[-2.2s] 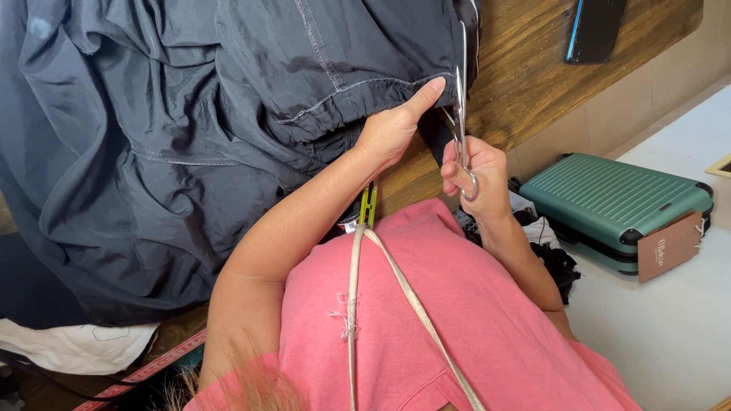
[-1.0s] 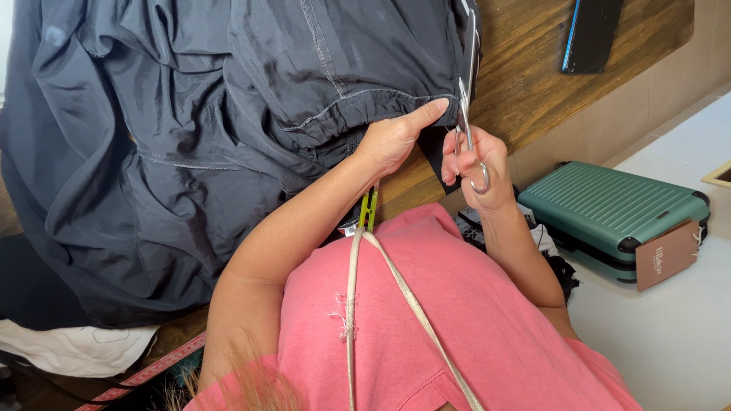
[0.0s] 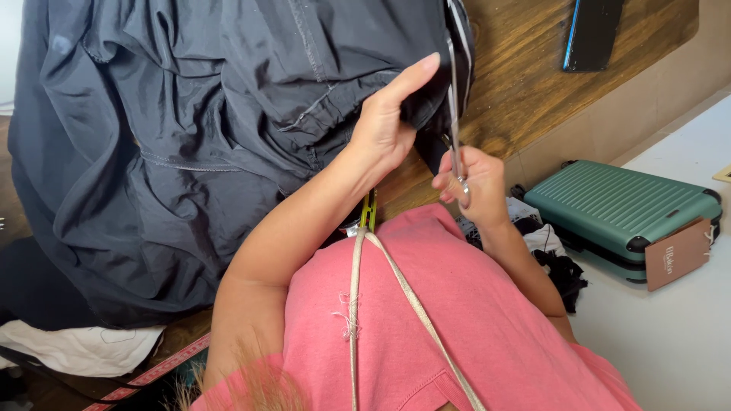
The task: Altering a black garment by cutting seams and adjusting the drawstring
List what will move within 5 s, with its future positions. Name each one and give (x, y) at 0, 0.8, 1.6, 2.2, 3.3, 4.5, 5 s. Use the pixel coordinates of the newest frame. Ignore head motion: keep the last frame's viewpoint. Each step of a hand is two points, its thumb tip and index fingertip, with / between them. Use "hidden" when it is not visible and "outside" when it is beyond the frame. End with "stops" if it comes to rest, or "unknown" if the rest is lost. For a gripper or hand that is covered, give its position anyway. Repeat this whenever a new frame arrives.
black garment: (228, 131) (230, 129) (230, 128) (234, 130) (232, 131) hidden (249, 163)
large silver scissors: (455, 123) (455, 116) (452, 116) (458, 107) (466, 100) hidden (511, 61)
black fabric strip: (432, 151) hidden hidden hidden hidden hidden outside
left hand: (434, 64)/(437, 63) (439, 82)/(429, 80) (449, 74)/(434, 85) (439, 91)/(439, 87) (438, 110)/(443, 99) unknown
right hand: (433, 173)/(440, 170) (447, 163)/(432, 159) (424, 164)/(427, 169) (446, 158)/(432, 152) (472, 149)/(436, 148) unknown

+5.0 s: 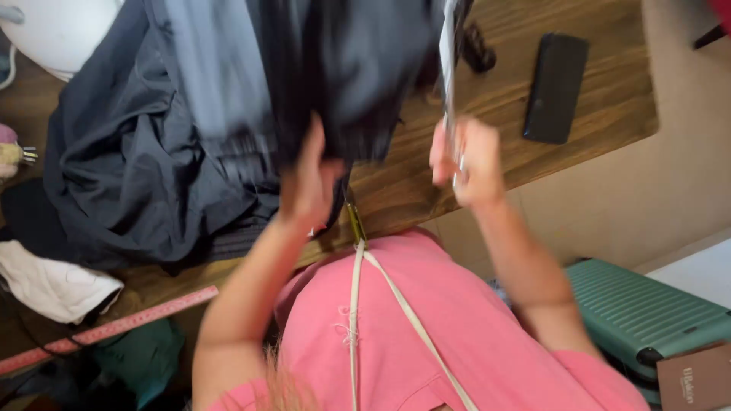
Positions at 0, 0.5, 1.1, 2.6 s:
black garment: (223, 131) (265, 158) (247, 150) (243, 137)
large silver scissors: (449, 97) (449, 193) (443, 171) (443, 168)
left hand: (323, 127)/(331, 103) (412, 159)/(412, 98) (408, 242)/(417, 172) (399, 224)/(403, 208)
right hand: (444, 138)/(440, 148) (435, 223)/(441, 229) (427, 204)/(431, 209) (435, 193)/(430, 205)

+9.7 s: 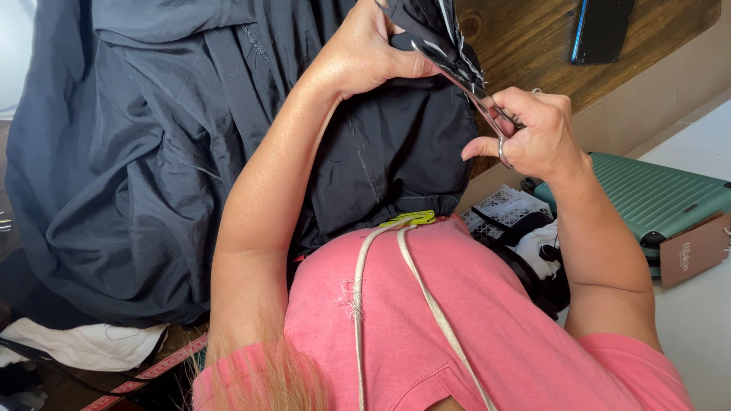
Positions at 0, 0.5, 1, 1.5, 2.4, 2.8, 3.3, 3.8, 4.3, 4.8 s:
black garment: (217, 143) (222, 142) (219, 137) (214, 141) (210, 143) (215, 139) (220, 139) (222, 139) (205, 155) (215, 186)
large silver scissors: (476, 97) (482, 93) (481, 88) (481, 84) (475, 73) (474, 77) (481, 77) (504, 40) (521, 8) (477, 61)
black and grey fabric strip: hidden hidden hidden hidden hidden hidden hidden hidden (462, 55) (414, 56)
left hand: (439, 71)/(430, 61) (442, 75)/(428, 66) (451, 79)/(443, 63) (434, 61)/(410, 36) (423, 56)/(410, 13) (436, 60)/(425, 1) (432, 61)/(422, 3) (437, 68)/(428, 6) (337, 161)/(341, 148) (374, 147)/(313, 97)
right hand: (461, 157)/(490, 114) (467, 156)/(502, 109) (472, 145)/(504, 104) (481, 148)/(510, 105) (470, 140)/(501, 90) (463, 157)/(501, 94) (469, 139)/(514, 97) (491, 121)/(521, 89) outside/(514, 5) (433, 100)/(460, 82)

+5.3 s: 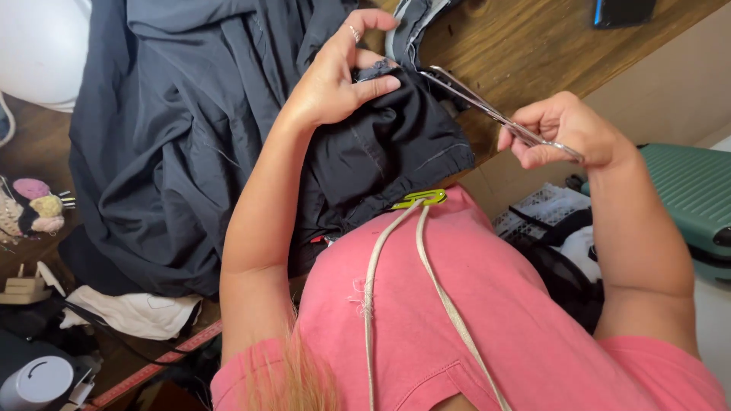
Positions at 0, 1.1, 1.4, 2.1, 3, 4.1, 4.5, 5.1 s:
black garment: (234, 137) (228, 143) (230, 189) (257, 231) (236, 226) (258, 219) stops
large silver scissors: (500, 118) (433, 23) (413, 76) (367, 200) (445, 222) (431, 189) (491, 106) (470, 129)
left hand: (396, 81)/(395, 28) (358, 95)/(370, 95) (318, 161)/(340, 169) (358, 167)/(328, 170) (367, 153)/(358, 159) (393, 167)/(385, 169) (381, 175)/(376, 176) (370, 157)/(361, 169)
right hand: (521, 165)/(502, 148) (438, 51)/(451, 25) unknown

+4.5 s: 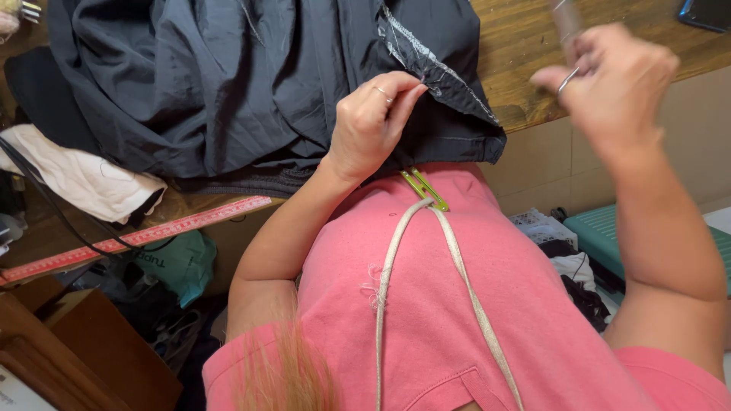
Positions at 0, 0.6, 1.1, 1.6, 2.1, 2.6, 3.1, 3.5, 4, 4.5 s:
black garment: (268, 91) (258, 108) (264, 100) (254, 102) (257, 101) (257, 101) (256, 103) stops
large silver scissors: (569, 40) (562, 30) (552, 14) stops
yellow-green thread snips: (423, 187) (423, 187) (416, 187) (443, 130) (434, 131) (429, 127) (428, 127) (432, 125) (428, 124) (424, 102)
left hand: (419, 89)/(414, 88) (407, 77)/(392, 88) (407, 82)/(401, 82) (400, 90)/(397, 79) (395, 88)/(396, 78) (397, 93)/(396, 82) (396, 99)/(396, 84) (392, 103)/(401, 91) (390, 106)/(401, 96) (387, 113)/(398, 107)

